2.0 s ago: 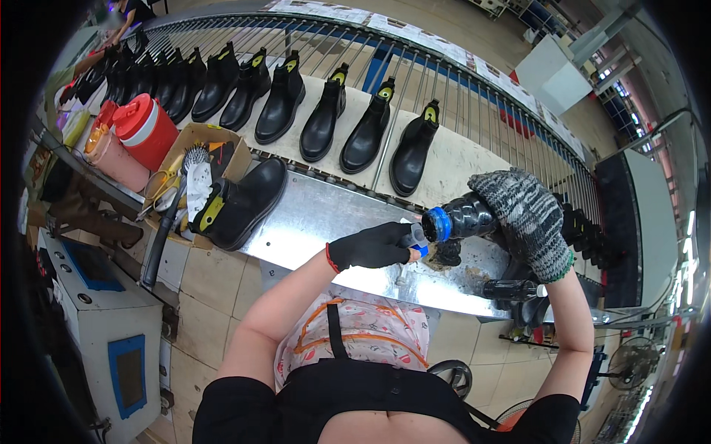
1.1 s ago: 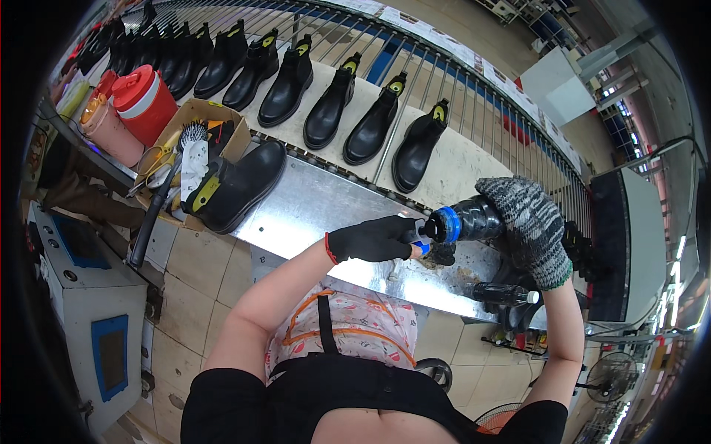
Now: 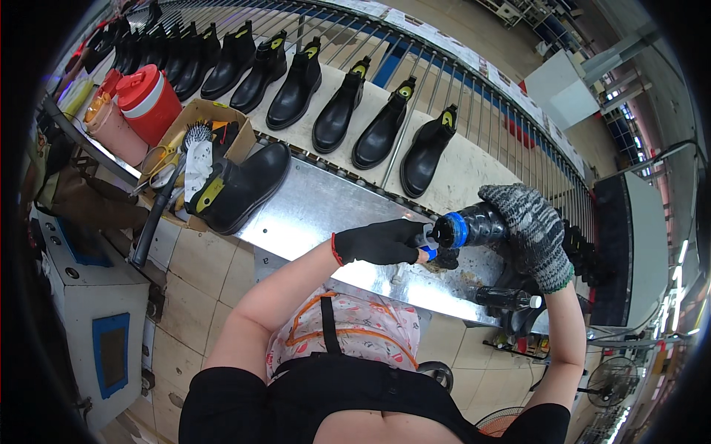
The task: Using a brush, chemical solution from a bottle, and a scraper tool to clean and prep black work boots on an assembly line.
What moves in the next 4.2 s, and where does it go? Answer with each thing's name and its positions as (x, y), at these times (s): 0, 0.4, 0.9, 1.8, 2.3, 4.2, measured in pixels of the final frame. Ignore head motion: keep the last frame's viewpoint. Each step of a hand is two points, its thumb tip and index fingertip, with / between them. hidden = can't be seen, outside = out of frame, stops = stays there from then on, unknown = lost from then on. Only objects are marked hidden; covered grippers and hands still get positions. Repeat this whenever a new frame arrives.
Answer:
plastic bottle of dark liquid with blue neck: (478, 225) (475, 228) (467, 242) (411, 258) (435, 259) (502, 263)
blue bottle cap: (429, 253) (424, 251) (422, 253) (424, 204) (438, 217) (532, 264)
syringe applicator: (427, 238) (421, 237) (422, 238) (414, 216) (450, 215) (374, 223)
left hand: (430, 261)/(434, 250) (429, 260)/(435, 247) (430, 259)/(435, 246) (428, 222)/(437, 187) (446, 230)/(444, 211) (387, 236)/(389, 232)
right hand: (492, 233)/(487, 193) (483, 244)/(479, 200) (467, 281)/(459, 227) (392, 286)/(399, 240) (413, 282)/(436, 244) (425, 284)/(435, 268)

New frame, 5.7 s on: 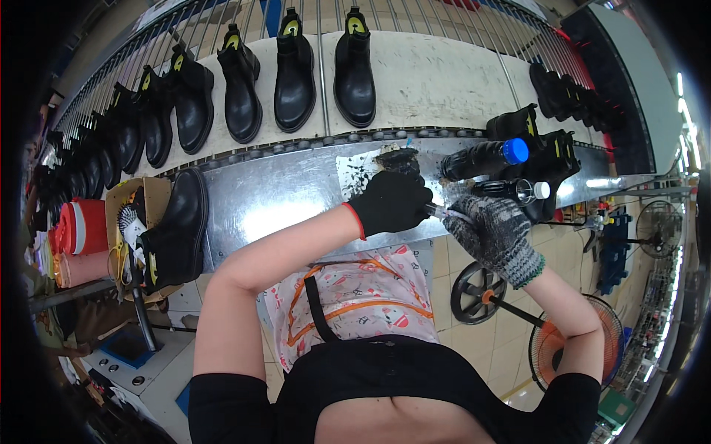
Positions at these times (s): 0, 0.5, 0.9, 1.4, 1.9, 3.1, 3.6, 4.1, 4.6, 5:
syringe applicator: (438, 211) (409, 211) (400, 221) (421, 219) (393, 220) (390, 221) (423, 208) (416, 215) (419, 208) (428, 219)
black ankle boot with yellow lining: (354, 75) (354, 75) (354, 75) (354, 75) (354, 75) (354, 75) (354, 75) (358, 75) (301, 149) (254, 192)
left hand: (423, 216)/(418, 208) (387, 200)/(388, 200) (393, 205)/(395, 209) (364, 219)/(370, 223) (379, 188)/(380, 196) (381, 188)/(375, 196) (382, 107)/(371, 94) (379, 80)/(342, 60) (312, 168)/(300, 145) (281, 229)/(247, 210)
right hand: (452, 222)/(463, 215) (412, 244)/(415, 232) (401, 253)/(398, 239) (413, 239)/(408, 234) (393, 248)/(404, 225) (396, 251)/(391, 238) (414, 223)/(413, 217) (408, 230)/(409, 217) (416, 228)/(423, 216) (429, 236)/(435, 221)

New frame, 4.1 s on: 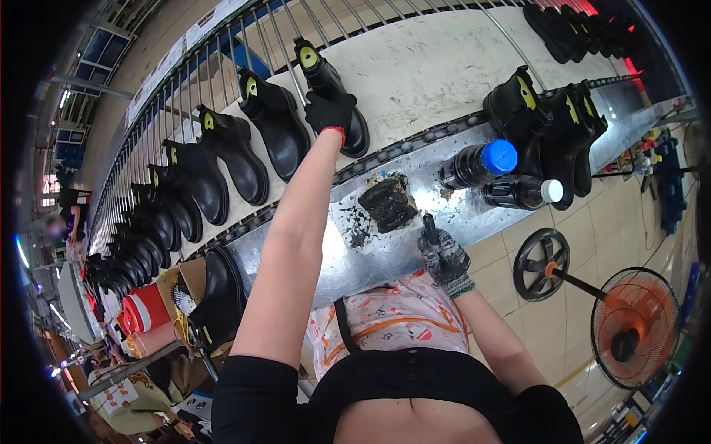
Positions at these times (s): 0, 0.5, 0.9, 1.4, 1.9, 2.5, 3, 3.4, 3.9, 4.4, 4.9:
syringe applicator: (430, 229) (431, 222) (440, 234) (446, 227) (470, 230) (446, 239) (366, 258) (309, 265) stops
black ankle boot with yellow lining: (333, 98) (292, 207) (270, 253) (278, 272) (278, 272) (277, 266) (275, 284) stops
stained paper with blackened sponge: (378, 209) (378, 209) (378, 209) (398, 191) (374, 229) (366, 226) stops
left hand: (351, 99)/(308, 93) (302, 227)/(289, 205) (300, 279)/(268, 270) (389, 197)/(374, 167) (347, 240)/(338, 221) (231, 204)/(269, 229) (198, 277)/(256, 288) (202, 276)/(264, 284) (201, 273)/(263, 282) (201, 268)/(261, 280) (197, 264)/(254, 277)
right hand: (424, 248)/(424, 233) (431, 244)/(437, 229) (443, 253)/(449, 233) (449, 245)/(462, 230) (454, 253)/(459, 242) (451, 247)/(456, 234) (395, 301)/(378, 254) (369, 295)/(317, 283) (365, 290)/(315, 279) (358, 303)/(317, 281) (357, 300)/(315, 280)

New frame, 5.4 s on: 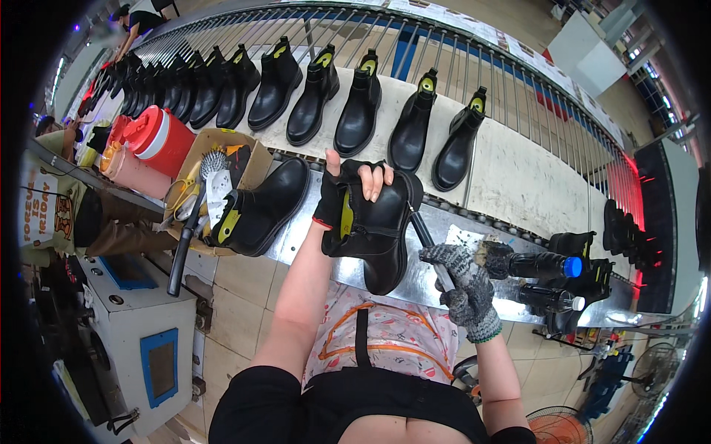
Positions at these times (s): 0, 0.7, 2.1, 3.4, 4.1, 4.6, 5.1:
syringe applicator: (428, 242) (408, 256) (453, 282) (451, 307) (470, 328) (508, 293) (468, 292)
black ankle boot with yellow lining: (375, 225) (360, 223) (377, 222) (405, 265) (421, 256) (425, 240) (533, 172)
left hand: (324, 149)/(361, 199) (298, 151)/(334, 188) (357, 169)/(337, 160) (391, 303)/(383, 268) (405, 280)/(408, 266) (395, 249)/(407, 248) (534, 174)/(525, 157)
right hand: (444, 287)/(427, 256) (428, 282)/(413, 266) (499, 283)/(459, 277) (463, 315)/(453, 301) (480, 362)/(470, 345) (486, 319)/(505, 301) (447, 294)/(455, 290)

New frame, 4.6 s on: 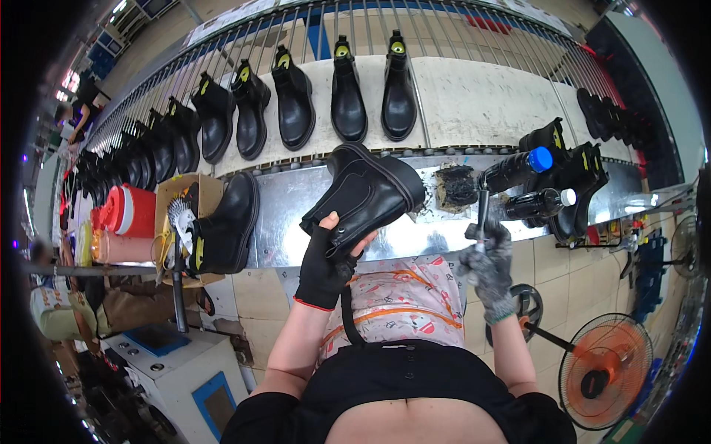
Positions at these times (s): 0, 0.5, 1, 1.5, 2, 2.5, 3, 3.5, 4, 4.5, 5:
syringe applicator: (482, 215) (455, 230) (455, 232) (455, 233) (475, 240) (463, 236) (434, 203) (421, 206) (402, 201) (376, 214) (387, 231)
black ankle boot with yellow lining: (364, 195) (458, 85) (476, 87) stops
black ankle boot with yellow lining: (398, 92) (398, 92) (391, 83) (378, 134) (334, 212) (344, 197) (357, 209) (357, 210) (343, 204) (320, 187) (321, 183)
left hand: (333, 215)/(352, 210) (458, 86)/(445, 74) (435, 67)/(398, 44) (398, 129)/(377, 104) (295, 177)/(307, 160) (274, 154)/(328, 170) (264, 222)/(332, 218) (265, 221)/(332, 217) (247, 190)/(313, 197) (231, 152)/(279, 160) (238, 133)/(277, 142)
right hand: (469, 251)/(484, 226) (435, 240)/(442, 234) (435, 249)/(441, 236) (441, 239)/(448, 226) (470, 247)/(475, 233) (469, 248)/(467, 247) (470, 254)/(441, 215) (465, 254)/(428, 218) (423, 268)/(409, 218) (408, 242)/(384, 226) (403, 241)/(393, 235)

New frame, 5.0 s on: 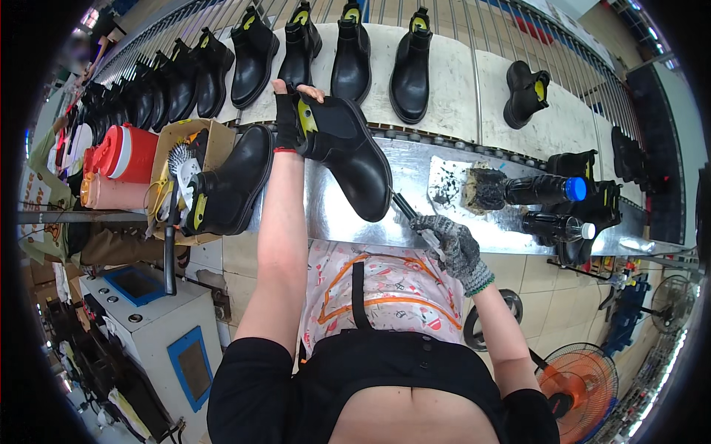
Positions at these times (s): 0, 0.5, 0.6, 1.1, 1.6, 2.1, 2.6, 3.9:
syringe applicator: (413, 219) (425, 223) (433, 223) (447, 209) (441, 210) (428, 230) (445, 258) (480, 236)
black ankle boot with yellow lining: (342, 150) (348, 150) (355, 151) (362, 179) (380, 194) (379, 194) (385, 196) (387, 161)
left hand: (268, 81)/(310, 99) (293, 96)/(303, 95) (301, 98)/(302, 93) (349, 171)/(305, 153) (363, 217)/(324, 182) (361, 240)/(341, 201) (381, 238)/(369, 203) (369, 186)/(384, 178)
right hand: (429, 234)/(417, 224) (458, 217)/(430, 219) (469, 217)/(437, 218) (479, 209)/(450, 207) (455, 222)/(440, 210) (441, 239)/(432, 224) (460, 285)/(450, 271) (466, 245)/(484, 233)

